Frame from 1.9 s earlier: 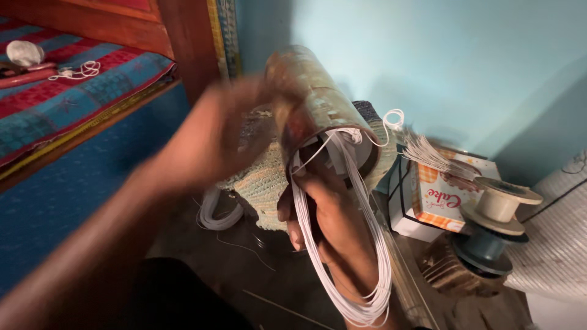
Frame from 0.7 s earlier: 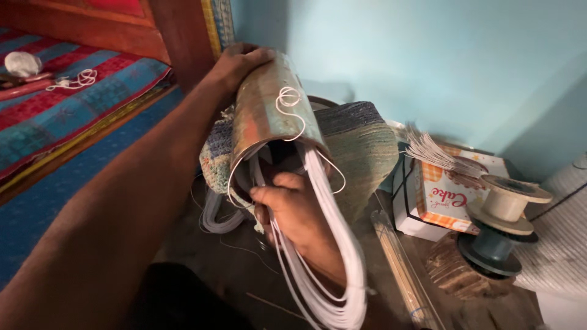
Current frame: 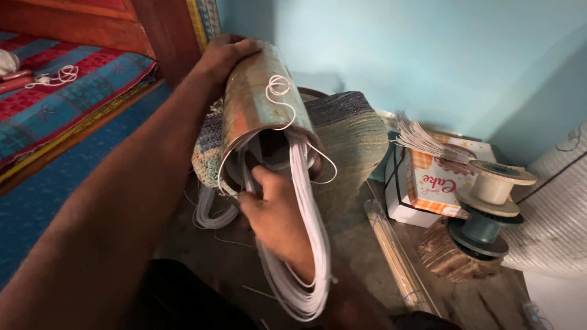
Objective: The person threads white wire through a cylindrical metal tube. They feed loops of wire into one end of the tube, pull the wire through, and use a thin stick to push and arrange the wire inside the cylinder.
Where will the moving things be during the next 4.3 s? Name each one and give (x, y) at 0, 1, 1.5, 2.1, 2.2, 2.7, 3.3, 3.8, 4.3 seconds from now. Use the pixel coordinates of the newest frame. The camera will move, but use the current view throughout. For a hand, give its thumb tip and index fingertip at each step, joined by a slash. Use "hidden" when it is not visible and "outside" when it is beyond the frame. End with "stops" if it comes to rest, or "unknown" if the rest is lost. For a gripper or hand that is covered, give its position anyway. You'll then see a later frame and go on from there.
rusty metal tube: (266, 108) (270, 107) (273, 111) (312, 113) (323, 112) (336, 112) (333, 114) (328, 113) (312, 109)
white wire coil: (293, 234) (281, 215) (286, 227) (334, 216) (342, 212) (342, 214) (347, 210) (347, 208) (339, 199)
left hand: (257, 43)/(256, 45) (267, 42)/(269, 44) (270, 48)/(266, 42) (320, 54)/(304, 45) (332, 69)/(322, 59) (342, 78)/(338, 69) (343, 81)/(340, 74) (340, 81)/(342, 78) (326, 75)/(331, 70)
right hand: (241, 192)/(244, 188) (241, 183)/(249, 169) (244, 187)/(241, 199) (388, 222)/(381, 206) (371, 208)/(373, 178) (353, 188)/(355, 184) (354, 174)/(356, 179) (361, 182)/(355, 175) (398, 202)/(394, 195)

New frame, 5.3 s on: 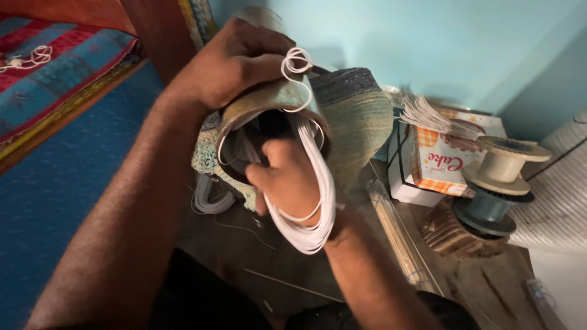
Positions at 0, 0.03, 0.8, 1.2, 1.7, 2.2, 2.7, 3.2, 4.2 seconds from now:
rusty metal tube: (268, 92) (268, 93) (276, 90) (270, 91) (275, 90) (274, 89) (274, 89) (280, 86) (319, 75)
white wire coil: (295, 191) (298, 189) (286, 180) (300, 188) (285, 176) (302, 182) (290, 185) (287, 172) (334, 183)
left hand: (291, 67)/(300, 64) (291, 68)/(300, 64) (303, 72)/(309, 63) (299, 71)/(307, 64) (305, 69)/(309, 64) (305, 72)/(307, 63) (306, 72)/(308, 66) (317, 77)/(321, 73) (379, 99)/(364, 95)
right hand: (249, 167)/(252, 179) (250, 169)/(253, 180) (246, 158)/(261, 162) (251, 169)/(252, 180) (248, 155)/(264, 155) (253, 159)/(260, 180) (251, 170)/(243, 160) (294, 176)/(275, 167) (351, 165)/(353, 168)

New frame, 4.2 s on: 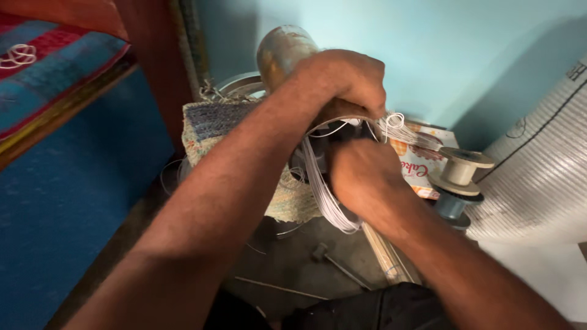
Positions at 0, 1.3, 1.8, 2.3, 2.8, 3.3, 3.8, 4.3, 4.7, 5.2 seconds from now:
rusty metal tube: (316, 92) (302, 97) (279, 104) (283, 102) (288, 100) (276, 94) (276, 93) (273, 92) (274, 91) (278, 96)
white wire coil: (332, 188) (315, 160) (292, 156) (289, 152) (292, 153) (292, 156) (290, 153) (297, 143) (304, 133) (321, 141)
left hand: (371, 116)/(357, 112) (353, 104)/(341, 105) (313, 83)/(310, 83) (316, 92)/(313, 84) (257, 79)/(262, 64) (267, 179)/(275, 159) (265, 178)/(269, 166) (270, 174)/(273, 164) (231, 28)/(224, 19) (214, 23)/(224, 43)
right hand: (345, 173)/(346, 175) (338, 199)/(340, 163) (276, 169)/(264, 164) (259, 171)/(250, 168) (335, 172)/(327, 162) (305, 171)/(301, 158) (314, 167)/(309, 161) (310, 160)/(302, 156) (235, 133)/(259, 139) (250, 130)/(259, 117)

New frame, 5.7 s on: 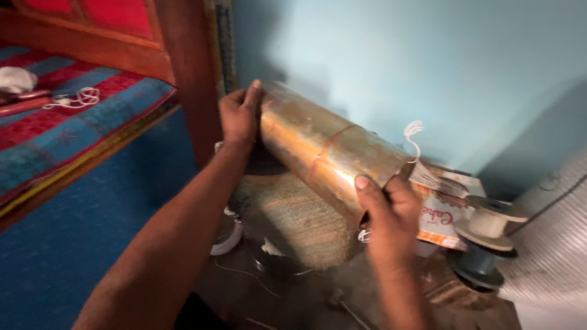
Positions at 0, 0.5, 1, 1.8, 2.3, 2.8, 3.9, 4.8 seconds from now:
rusty metal tube: (332, 154) (291, 155) (300, 159) (317, 152) (317, 154) (312, 152) stops
white wire coil: (331, 193) (317, 200) (299, 208) (320, 201) (320, 197) (325, 214) hidden hidden
left hand: (257, 83)/(264, 98) (224, 185)/(230, 205) (334, 275)/(331, 227) (297, 208)/(317, 183) (299, 192)/(304, 178) (294, 228)/(306, 202) (298, 219)/(294, 216) (283, 229)/(301, 208)
right hand: (365, 181)/(359, 177) (388, 138)/(374, 146) (355, 97)/(350, 100) (341, 234)/(335, 217) (324, 237)/(322, 216) (348, 225)/(332, 218) (339, 222)/(338, 218) (328, 225)/(322, 214)

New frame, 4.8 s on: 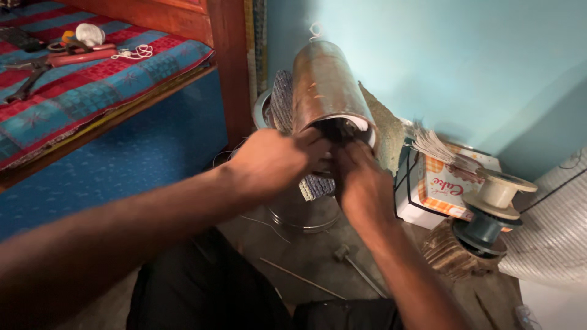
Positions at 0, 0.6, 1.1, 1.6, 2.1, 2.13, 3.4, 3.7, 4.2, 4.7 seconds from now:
rusty metal tube: (331, 99) (336, 100) (329, 100) (323, 107) (329, 103) (330, 102) (322, 105) (324, 106) (336, 113) (346, 103)
white wire coil: hidden (348, 147) (335, 145) (318, 140) (318, 143) (320, 143) (281, 127) (266, 123) hidden hidden
striped woven mat: (378, 136) (378, 136) (378, 136) (378, 136) (378, 136) (378, 136) (378, 136) (378, 136) (333, 168) (308, 155)
left hand: (299, 164)/(316, 149) (381, 102)/(374, 120) (343, 78)/(364, 107) (295, 70)/(329, 103) (319, 74)/(343, 106) (318, 82)/(341, 100) (277, 119)/(277, 114) (253, 95)/(251, 77) (332, 145)/(329, 141) (303, 125)/(310, 117)
right hand: (338, 166)/(334, 158) (354, 173)/(357, 173) (348, 176)/(346, 164) (294, 153)/(293, 155) (295, 166)/(298, 162) (298, 169)/(301, 156) (398, 74)/(405, 78) (395, 53)/(390, 76) (423, 67)/(420, 92) (388, 109)/(382, 114)

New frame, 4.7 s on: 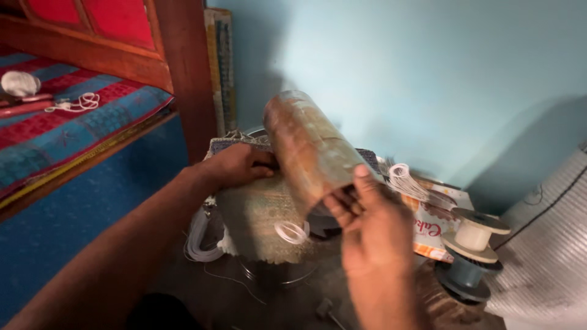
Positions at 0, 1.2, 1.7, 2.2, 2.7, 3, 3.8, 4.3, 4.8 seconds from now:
rusty metal tube: (316, 160) (325, 154) (328, 158) (329, 161) (331, 164) (330, 164) (329, 161) stops
striped woven mat: (280, 206) (246, 192) stops
white plastic strip: hidden (315, 187) (322, 207) (331, 231) (364, 310) outside stops
left hand: (272, 177)/(279, 167) (310, 194)/(286, 153) (328, 213)/(326, 153) (330, 213)/(329, 154) (334, 210)/(312, 150) (318, 209)/(303, 151) (333, 211)/(301, 155) (329, 213)/(295, 157) (328, 223)/(295, 157)
right hand: (361, 171)/(355, 173) (329, 209)/(339, 215) (344, 218)/(344, 222) (346, 233)/(349, 235) outside/(401, 327) (351, 263)/(355, 233) (334, 228)/(335, 214) outside outside/(315, 316)

